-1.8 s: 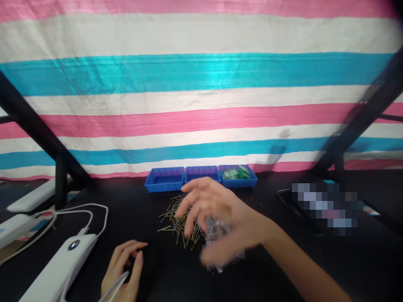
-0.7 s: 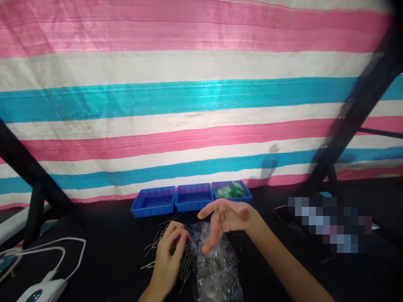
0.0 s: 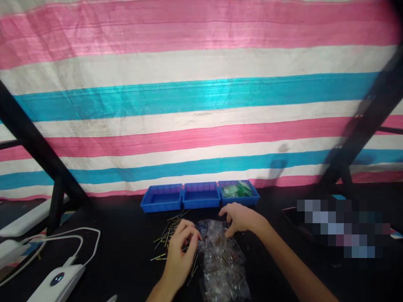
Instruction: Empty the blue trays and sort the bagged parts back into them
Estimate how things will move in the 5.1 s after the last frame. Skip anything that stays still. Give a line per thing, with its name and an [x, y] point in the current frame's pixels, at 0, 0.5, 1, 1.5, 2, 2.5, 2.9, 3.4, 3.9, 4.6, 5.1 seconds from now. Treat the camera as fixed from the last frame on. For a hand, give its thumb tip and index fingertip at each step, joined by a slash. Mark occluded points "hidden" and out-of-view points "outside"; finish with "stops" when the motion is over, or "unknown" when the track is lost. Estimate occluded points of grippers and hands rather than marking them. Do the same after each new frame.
small clear bag of parts: hidden hidden hidden [215, 226] [199, 227] [196, 225] [207, 217] [206, 196] stops
left hand: [198, 231]/[201, 245] [204, 236]/[207, 250] [200, 234]/[203, 246] [203, 233]/[204, 226] [196, 227]/[197, 228] [195, 228]/[195, 230] [191, 224]/[193, 223] [190, 225]/[191, 222] [193, 226]/[193, 221] [194, 228]/[195, 223] [193, 227]/[194, 227]
right hand: [229, 239]/[220, 215] [235, 251]/[219, 221] [225, 242]/[222, 225] [219, 220]/[220, 220] [206, 232]/[201, 225] [204, 229]/[202, 225] [210, 213]/[210, 211] [214, 214]/[210, 198] [208, 232]/[209, 227] [203, 227]/[202, 224] [199, 221]/[197, 223]

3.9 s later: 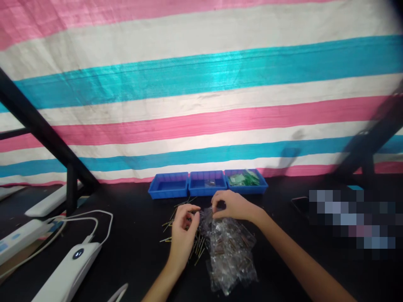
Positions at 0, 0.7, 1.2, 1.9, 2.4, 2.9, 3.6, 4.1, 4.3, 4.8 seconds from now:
small clear bag of parts: [209, 216] [205, 213] [203, 212] [202, 209] [214, 208] [208, 183] stops
left hand: [199, 212]/[199, 208] [200, 214]/[202, 209] [200, 213]/[200, 213] [200, 214]/[200, 213] [189, 208]/[193, 207] [192, 210]/[197, 210] [194, 211]/[199, 213] [198, 215]/[204, 218] [201, 215]/[202, 213] [208, 219]/[208, 222]
right hand: [214, 218]/[215, 214] [210, 213]/[209, 211] [206, 207]/[203, 210] [206, 212]/[203, 209] [214, 199]/[223, 209] [221, 212]/[218, 199] [222, 226]/[216, 208] [225, 234]/[215, 208] [222, 228]/[215, 210] [213, 218]/[209, 216]

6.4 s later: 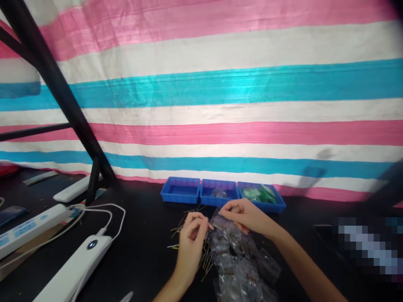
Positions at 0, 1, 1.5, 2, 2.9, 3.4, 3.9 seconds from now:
small clear bag of parts: hidden hidden hidden [219, 234] [218, 232] [219, 230] [228, 203]
left hand: [208, 219]/[211, 235] [213, 225]/[213, 242] [213, 231]/[216, 240] [219, 233]/[219, 228] [222, 240]/[222, 247] [213, 228]/[215, 224] [206, 230]/[215, 233]
right hand: [222, 213]/[221, 219] [220, 268]/[215, 244] [225, 256]/[221, 240] [233, 228]/[229, 227] [225, 234]/[219, 228] [225, 233]/[222, 231] [231, 202]/[227, 200]

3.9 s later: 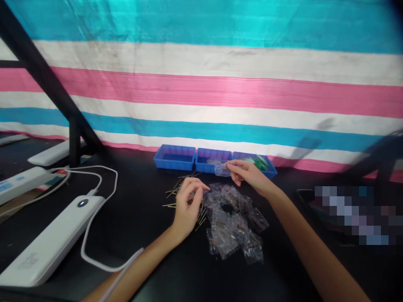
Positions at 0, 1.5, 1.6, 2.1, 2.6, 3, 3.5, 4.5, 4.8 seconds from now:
small clear bag of parts: [222, 169] [212, 161] stops
small clear bag of parts: hidden hidden hidden hidden [237, 196] [226, 208] [225, 212] [226, 197] [226, 197]
pile of clear plastic bags: [233, 222] [233, 216] stops
left hand: [201, 188]/[209, 192] [226, 253]/[220, 247] [227, 253]/[224, 244] [229, 245]/[230, 234] [222, 214]/[222, 205] [221, 211]/[222, 209] [222, 218]/[225, 222] [213, 207]/[214, 201] [215, 207]/[214, 194]
right hand: [227, 165]/[223, 165] [243, 197]/[239, 182] [246, 194]/[240, 180] [254, 223]/[252, 205] [245, 196]/[245, 195] [231, 211]/[232, 208] [231, 216]/[228, 220] [235, 199]/[230, 198] [236, 199]/[231, 198]

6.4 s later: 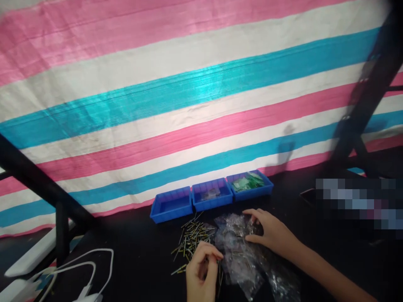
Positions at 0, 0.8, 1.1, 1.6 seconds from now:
left hand: [216, 252]/[222, 263] [222, 256]/[231, 268] [225, 257]/[231, 265] [234, 258]/[231, 252]
right hand: [249, 236]/[244, 216] [248, 217]/[245, 215] [248, 218]/[245, 209] [240, 238]/[230, 217]

